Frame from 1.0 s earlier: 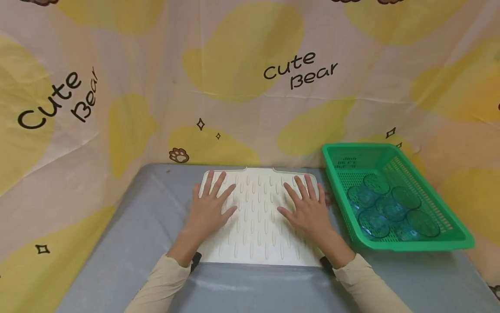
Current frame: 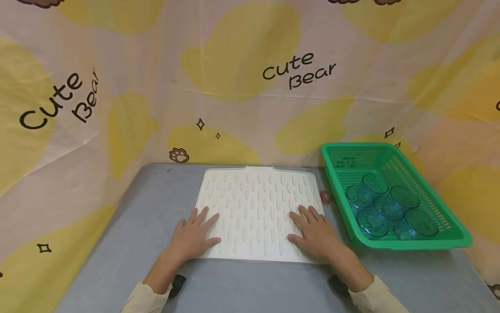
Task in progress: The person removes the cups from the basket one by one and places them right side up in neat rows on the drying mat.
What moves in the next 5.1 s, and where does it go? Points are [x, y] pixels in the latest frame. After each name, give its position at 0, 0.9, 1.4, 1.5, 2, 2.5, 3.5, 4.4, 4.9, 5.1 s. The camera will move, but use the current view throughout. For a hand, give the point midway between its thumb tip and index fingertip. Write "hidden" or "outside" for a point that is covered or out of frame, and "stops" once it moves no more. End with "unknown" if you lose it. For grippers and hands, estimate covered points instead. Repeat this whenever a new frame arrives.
clear blue cup: [372, 223] [372, 223] [373, 221] [373, 221] [372, 219] [378, 207] [365, 204] [351, 201] [324, 201] [310, 201]
left hand: [214, 227] [204, 246] unknown
right hand: [288, 224] [368, 222] [366, 224] [366, 224] [366, 221] [372, 202] [359, 201] [344, 199] [316, 199] [301, 198]

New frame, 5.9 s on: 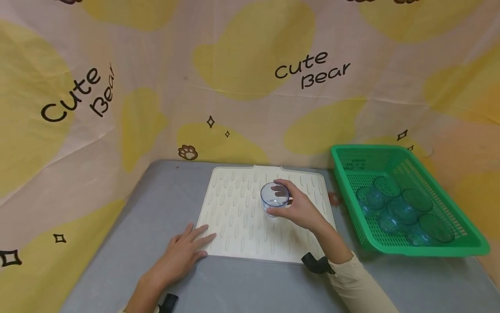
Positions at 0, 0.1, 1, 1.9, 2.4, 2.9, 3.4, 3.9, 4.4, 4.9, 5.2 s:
clear blue cup: [275, 198] [269, 197] [247, 191] [240, 189] stops
right hand: [267, 197] [262, 196] [241, 187] [235, 188] [240, 185] [269, 192] [333, 198] [365, 194] [369, 200] [369, 203] [371, 209]

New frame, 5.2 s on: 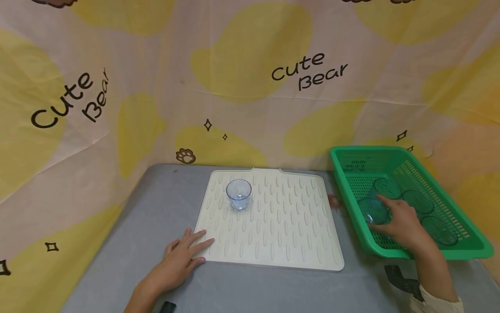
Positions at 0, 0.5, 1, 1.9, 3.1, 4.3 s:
clear blue cup: [373, 211] [374, 210] [376, 205] [381, 204] [359, 199] [296, 199]
right hand: [372, 211] [371, 209] [372, 201] [373, 201] [355, 196] [290, 197]

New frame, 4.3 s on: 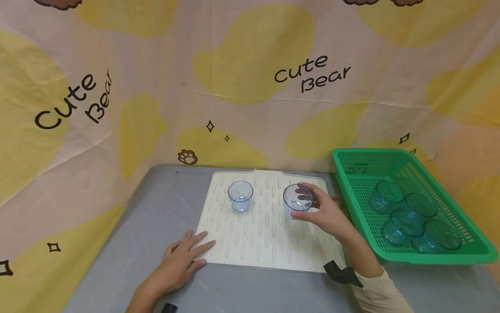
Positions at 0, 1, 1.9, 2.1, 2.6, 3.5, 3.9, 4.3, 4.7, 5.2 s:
clear blue cup: [298, 201] [271, 197] stops
right hand: [292, 200] [266, 194] [264, 195] [269, 194] [318, 192] [406, 207] [407, 218] [404, 225] [405, 226] [407, 218]

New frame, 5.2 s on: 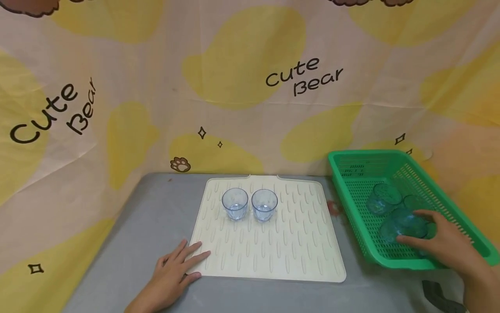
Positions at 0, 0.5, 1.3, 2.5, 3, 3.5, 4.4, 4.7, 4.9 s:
clear blue cup: [403, 227] [406, 219] [404, 217] [381, 204] [333, 202] [304, 203] [295, 205] stops
right hand: [407, 221] [409, 214] [399, 211] [374, 198] [327, 198] [298, 199] [289, 202] [294, 202] [301, 203]

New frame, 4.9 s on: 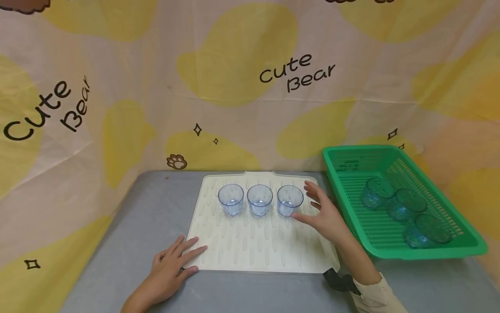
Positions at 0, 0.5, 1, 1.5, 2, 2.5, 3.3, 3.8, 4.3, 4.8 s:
clear blue cup: [427, 231] [427, 231] [427, 231] [427, 231] [418, 231] [397, 224] [391, 221] [399, 211] [405, 209] [377, 206]
right hand: [295, 198] [295, 199] [338, 197] [410, 204] [415, 214] [394, 213] [392, 215] [396, 207] [397, 201] [377, 199]

